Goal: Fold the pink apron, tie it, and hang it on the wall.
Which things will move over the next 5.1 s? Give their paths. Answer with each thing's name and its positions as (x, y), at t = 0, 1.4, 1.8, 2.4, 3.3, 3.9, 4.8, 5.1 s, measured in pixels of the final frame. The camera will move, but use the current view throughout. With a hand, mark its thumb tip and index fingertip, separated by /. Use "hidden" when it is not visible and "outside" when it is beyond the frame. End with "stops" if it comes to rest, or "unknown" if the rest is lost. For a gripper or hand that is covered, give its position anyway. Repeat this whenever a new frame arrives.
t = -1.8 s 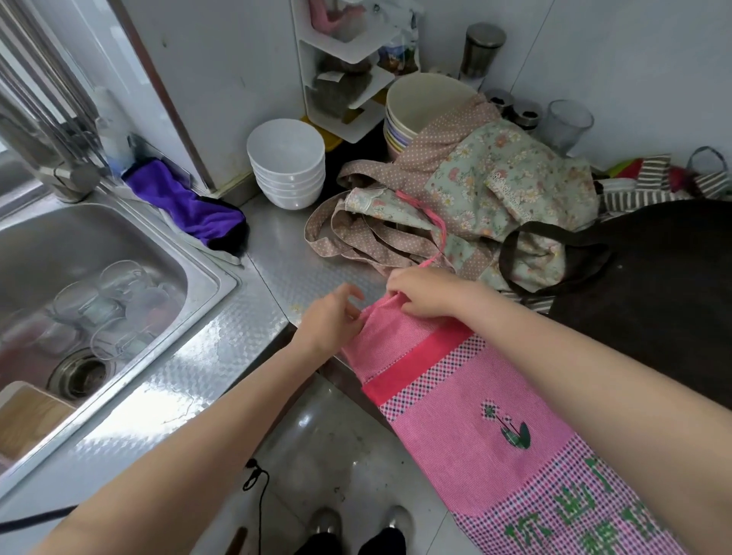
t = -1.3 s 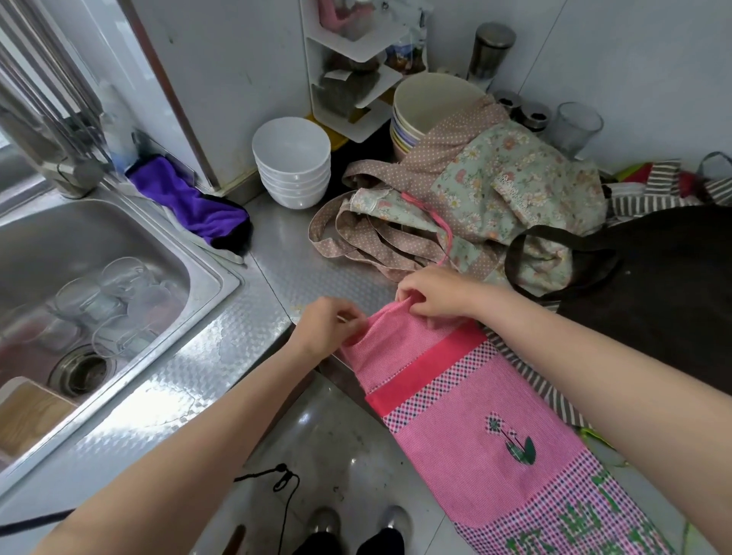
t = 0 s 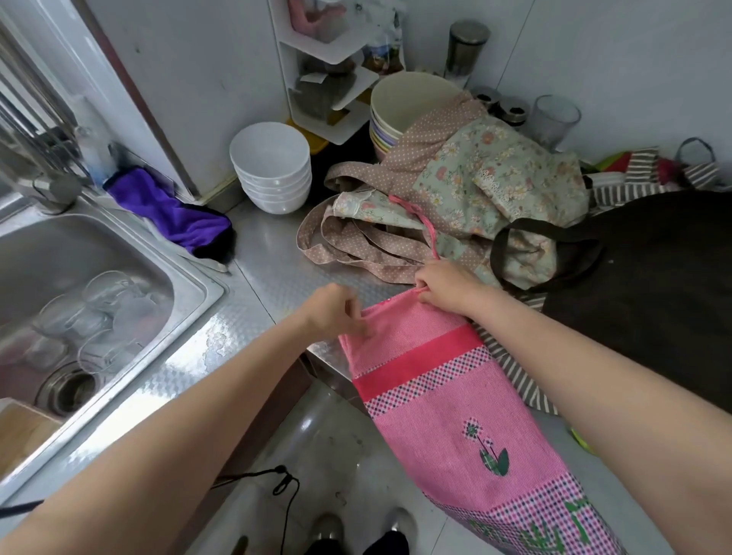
pink checkered apron: (457, 429) (433, 434) (461, 394) (570, 310) (636, 325) (616, 337) (626, 337) (640, 343)
left hand: (367, 330)/(355, 321) (374, 317)/(373, 294) (467, 259)/(451, 260) (504, 204)/(513, 196) (553, 356)/(562, 372) (519, 415)/(513, 418) (556, 511)/(567, 450) (633, 508)/(612, 492)
right hand: (418, 294)/(426, 294) (436, 327)/(439, 323) (512, 288)/(502, 273) (683, 226)/(681, 216) (495, 457)/(596, 374) (530, 492)/(541, 432) (677, 458)/(648, 430) (713, 449)/(703, 445)

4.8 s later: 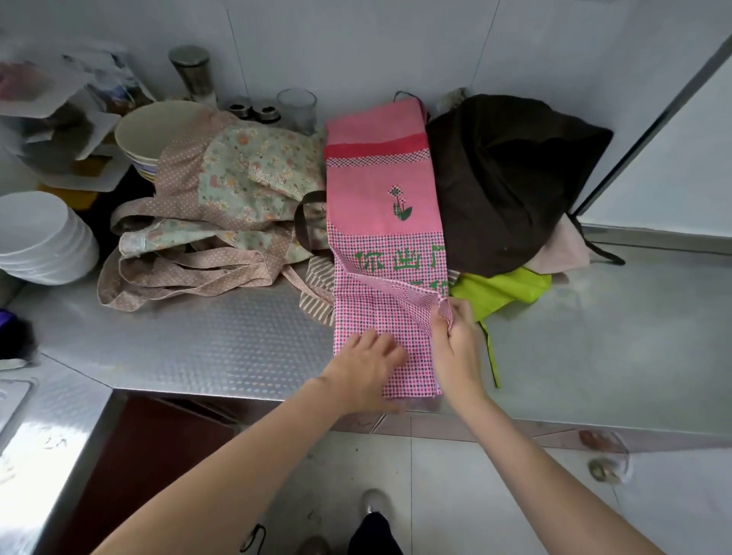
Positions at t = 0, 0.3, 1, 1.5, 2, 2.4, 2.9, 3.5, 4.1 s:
pink checkered apron: (385, 246) (391, 245) (390, 253) (390, 250) (380, 255) (379, 254) (380, 259) (384, 266) (379, 256)
left hand: (404, 396)/(399, 348) (437, 360)/(426, 358) (339, 309)/(340, 310) (349, 294)/(358, 302) (333, 306)/(316, 296) (330, 318)/(318, 298) (323, 332)/(315, 337) (291, 346)/(297, 340) (333, 357)/(334, 366)
right hand: (433, 309)/(421, 302) (456, 292)/(450, 293) (384, 387)/(384, 348) (438, 302)/(435, 304) (413, 299)/(417, 302) (368, 324)/(367, 285) (366, 357)/(369, 317) (397, 444)/(374, 373) (362, 347)/(377, 362)

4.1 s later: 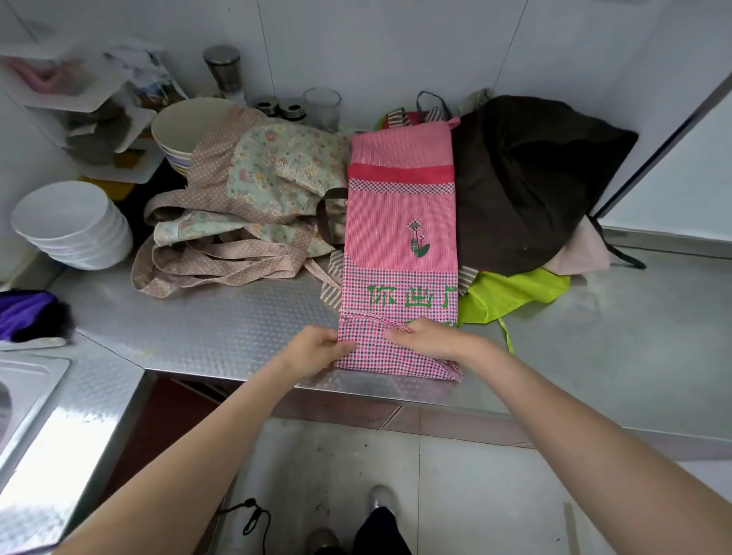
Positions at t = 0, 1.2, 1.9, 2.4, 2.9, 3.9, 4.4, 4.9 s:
pink checkered apron: (400, 252) (396, 262) (393, 269) (391, 271) (390, 284) (391, 296) (387, 298) (389, 303)
left hand: (353, 348)/(354, 356) (351, 379)/(359, 323) (328, 330)/(322, 344) (377, 364)/(373, 328) (342, 407)/(357, 335) (370, 369)/(367, 332) (355, 384)/(363, 328) (334, 335)/(331, 345)
right hand: (381, 339)/(395, 354) (406, 405)/(403, 330) (437, 337)/(438, 362) (440, 334)/(440, 343) (423, 401)/(409, 339) (444, 335)/(442, 351) (404, 393)/(402, 333) (416, 345)/(417, 340)

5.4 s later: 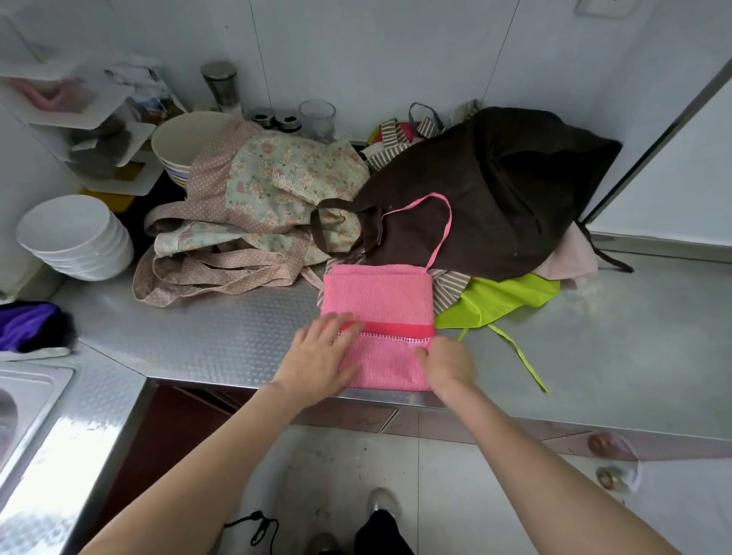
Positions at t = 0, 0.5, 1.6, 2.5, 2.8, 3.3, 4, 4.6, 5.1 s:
pink checkered apron: (380, 327) (379, 334) (379, 346) (389, 366) (397, 376) (396, 350) (366, 228) (384, 351) (383, 278)
left hand: (359, 360)/(354, 323) (357, 387)/(357, 319) (327, 333)/(317, 349) (376, 350)/(366, 324) (374, 356)/(389, 333) (381, 320)/(383, 313) (342, 215)/(354, 207) (395, 319)/(393, 307) (299, 293)/(337, 284)
right hand: (418, 341)/(432, 350) (429, 330)/(429, 347) (415, 349)/(411, 344) (429, 310)/(445, 329) (400, 308)/(404, 320) (305, 239)/(316, 261) (399, 311)/(403, 326) (415, 299)/(415, 307) (443, 238)/(429, 241)

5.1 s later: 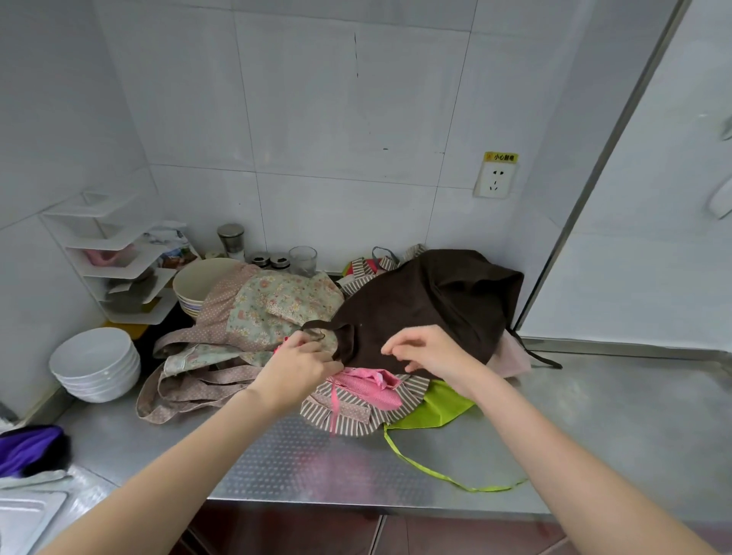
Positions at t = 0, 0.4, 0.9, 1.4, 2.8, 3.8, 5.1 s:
pink checkered apron: (355, 383) (359, 377) (368, 391) (336, 388) (354, 392) (355, 376) (353, 420)
left hand: (289, 400)/(319, 390) (311, 384)/(333, 374) (320, 405)/(345, 394) (281, 393)/(332, 359) (300, 420)/(343, 383) (375, 396)/(360, 373) (330, 404)/(331, 407)
right hand: (393, 350)/(383, 353) (381, 363)/(384, 382) (402, 371)/(400, 359) (422, 367)/(415, 364) (385, 380)/(368, 374) (350, 374)/(351, 377) (334, 404)/(341, 390)

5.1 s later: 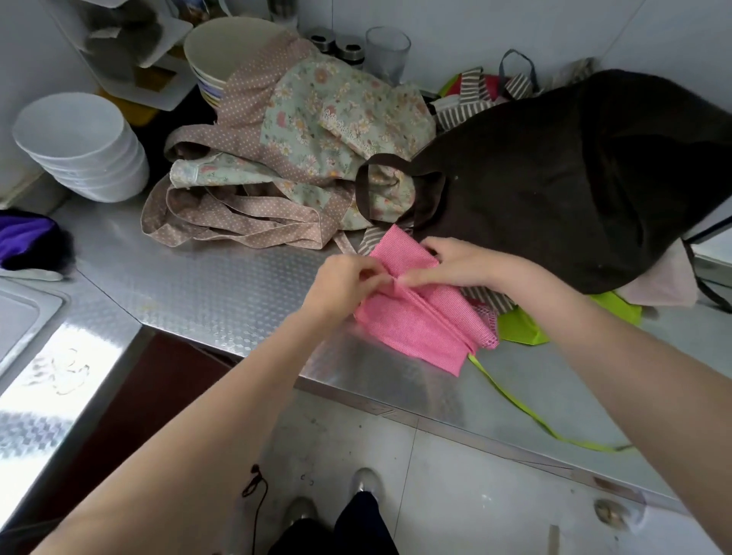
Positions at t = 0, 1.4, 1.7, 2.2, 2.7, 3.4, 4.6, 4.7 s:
pink checkered apron: (417, 309) (411, 317) (409, 316) (408, 318) (413, 320) (417, 324) (412, 321) (409, 320)
left hand: (390, 281)/(390, 284) (378, 286)/(372, 303) (369, 309)/(365, 318) (366, 282)/(363, 295) (371, 291)/(360, 307) (371, 301)/(379, 315) (220, 176)/(232, 183) (249, 219)/(253, 222)
right hand: (397, 283)/(408, 264) (378, 277)/(405, 263) (381, 276)/(408, 267) (382, 276)/(405, 264) (384, 307)/(407, 280) (405, 285)/(407, 278) (403, 285)/(408, 271) (401, 289)/(408, 269)

